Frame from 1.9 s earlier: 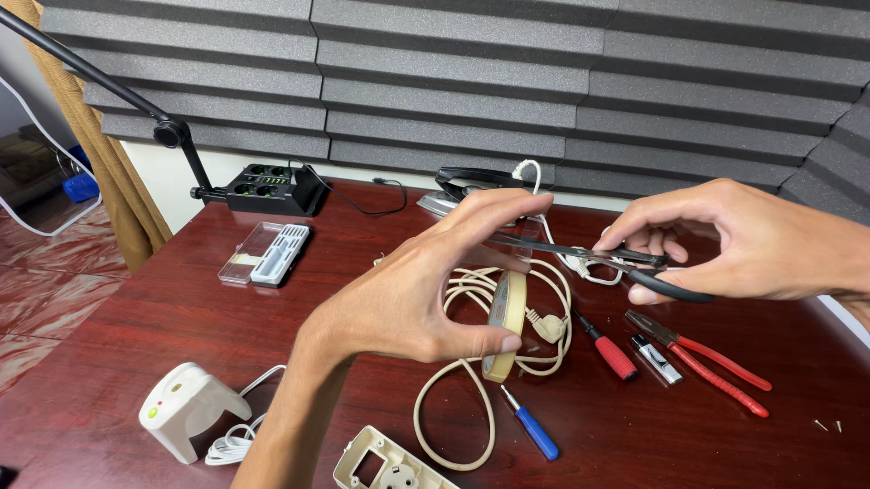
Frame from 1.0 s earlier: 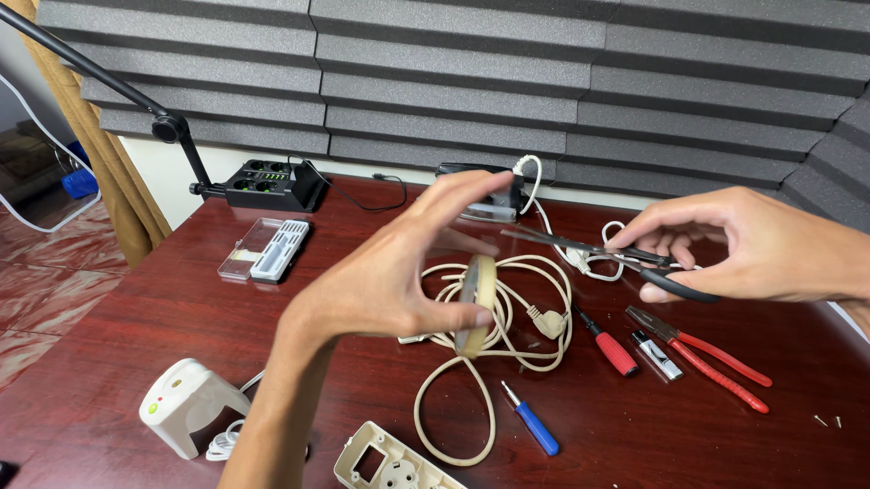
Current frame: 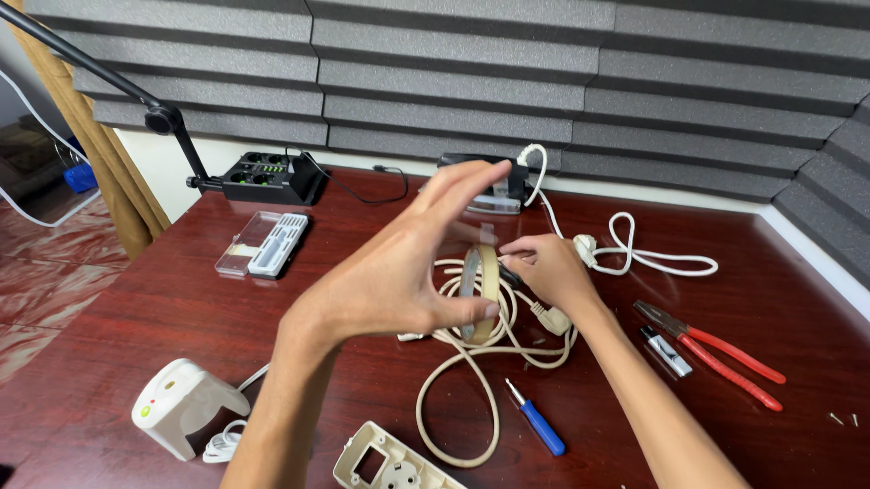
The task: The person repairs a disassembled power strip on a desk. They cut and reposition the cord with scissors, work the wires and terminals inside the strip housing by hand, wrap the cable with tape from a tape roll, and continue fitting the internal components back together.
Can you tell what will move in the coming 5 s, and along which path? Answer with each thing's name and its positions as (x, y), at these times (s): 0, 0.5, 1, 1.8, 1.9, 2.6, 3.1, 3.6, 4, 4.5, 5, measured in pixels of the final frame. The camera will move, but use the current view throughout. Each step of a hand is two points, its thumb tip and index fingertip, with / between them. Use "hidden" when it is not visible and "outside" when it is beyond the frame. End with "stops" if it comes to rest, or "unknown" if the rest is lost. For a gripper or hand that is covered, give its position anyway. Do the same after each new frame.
roll of clear tape: (480, 293) (495, 313) (496, 328) (546, 370) (577, 400) (586, 399) stops
open power strip base with wiring and cord: (411, 333) (411, 333) (411, 333) (411, 333) (411, 333) (401, 280) stops
small piece of clear tape: (500, 181) (533, 215) (547, 234) (580, 214) (570, 220) (463, 290) (447, 299) (438, 305) stops
left hand: (488, 319)/(506, 162) (504, 333)/(531, 198) (489, 349)/(548, 212) (579, 448)/(674, 404) (566, 420)/(611, 401) (433, 298)/(412, 307) (426, 293)/(425, 313) (424, 292)/(428, 313) (429, 307)/(431, 315) stops
right hand: (505, 260)/(501, 251) (544, 228)/(514, 228) (550, 247)/(532, 247) (589, 224)/(576, 228) (581, 231)/(567, 235) (470, 285)/(466, 301) (451, 296)/(455, 314) (443, 304)/(447, 318) stops

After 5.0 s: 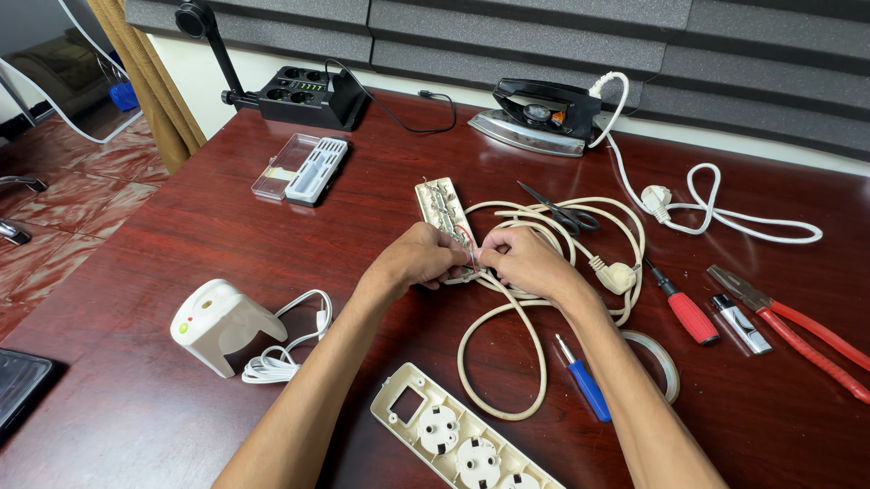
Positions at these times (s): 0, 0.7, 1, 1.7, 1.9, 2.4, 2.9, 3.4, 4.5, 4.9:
left hand: (465, 257)/(465, 266) (467, 254)/(469, 267) (466, 256)/(468, 266) (468, 255)/(471, 255) (468, 253)/(470, 248) (467, 252)/(465, 256) (468, 250)/(467, 256) (469, 253)/(469, 256) (454, 246)/(452, 251) (460, 244)/(469, 256)
right hand: (479, 255)/(481, 266) (477, 253)/(483, 258) (484, 246)/(498, 245) (480, 261)/(481, 261) (481, 261)/(481, 260) (480, 264)/(479, 260) (487, 251)/(485, 238) (482, 257)/(474, 247) stops

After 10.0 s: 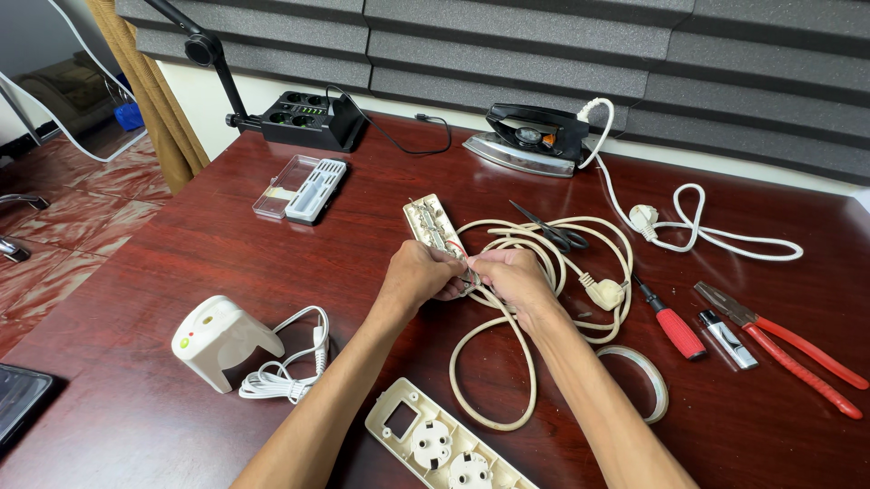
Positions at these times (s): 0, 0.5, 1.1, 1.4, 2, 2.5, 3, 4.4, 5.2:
right hand: (471, 263)/(466, 270) (473, 261)/(470, 268) (470, 263)/(469, 276) (471, 260)/(470, 274) (473, 268)/(472, 272) (478, 272)/(475, 273) (470, 282)/(470, 285) (471, 281)/(472, 279) (466, 265)/(469, 264)

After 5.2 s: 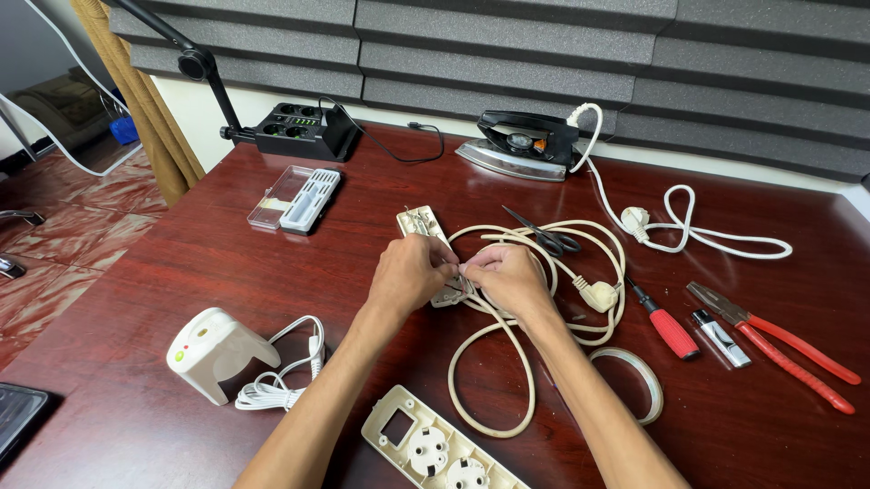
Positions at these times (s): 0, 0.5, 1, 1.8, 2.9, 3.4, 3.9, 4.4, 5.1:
open power strip base with wiring and cord: (427, 238) (434, 255) (445, 249) (458, 241) (459, 241) (460, 232) (461, 230) (458, 232) (463, 260)
left hand: (453, 269)/(452, 261) (435, 266)/(421, 253) (437, 264)/(434, 253) (450, 272)/(445, 253) (439, 272)/(454, 255) (469, 255)/(453, 260) (470, 252)/(463, 253) (471, 256)/(466, 256) (428, 216)/(442, 194)
right hand: (462, 270)/(465, 270) (464, 271)/(467, 268) (467, 269)/(473, 270) (472, 255)/(473, 257) (480, 253)/(471, 258) (490, 262)/(471, 256) (484, 263)/(470, 254) (483, 261)/(472, 254) (554, 246)/(550, 228)

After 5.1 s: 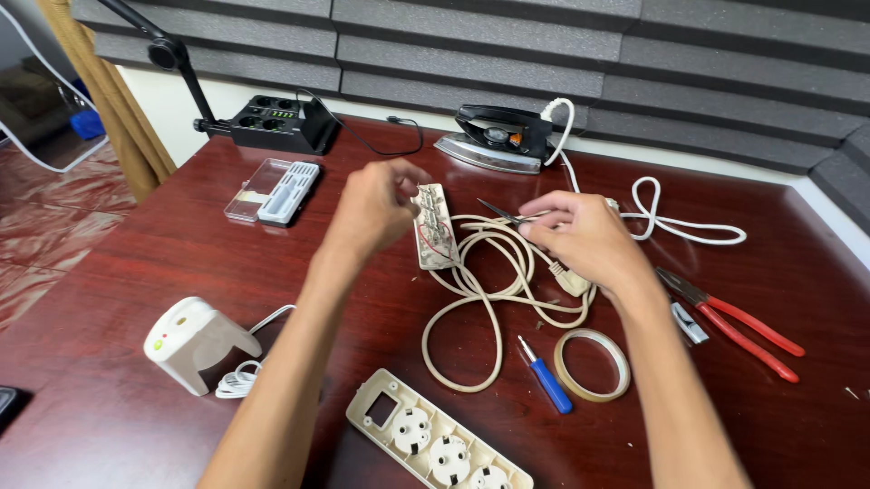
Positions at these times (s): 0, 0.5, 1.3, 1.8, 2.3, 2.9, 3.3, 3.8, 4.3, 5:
roll of clear tape: (591, 365) (586, 364) (560, 165) (553, 186) (524, 192) (536, 199) (543, 217) (517, 216) (517, 230) (509, 245)
left hand: (408, 208)/(421, 186) (449, 167)/(471, 152) (537, 163)/(546, 103) (540, 168)/(544, 138) (507, 146)/(522, 120) (479, 161)/(510, 140) (510, 175)/(524, 157) (519, 158)/(513, 151) (510, 172)/(495, 167) (497, 160)/(489, 159)
right hand: (530, 235)/(526, 218) (560, 325)/(569, 321) (581, 183)/(559, 170) (580, 193)/(551, 189) (555, 209)/(532, 210) (602, 190)/(580, 205) (589, 168)/(560, 196) (549, 183)/(527, 177) (496, 218)/(516, 190) (484, 223)/(499, 194)

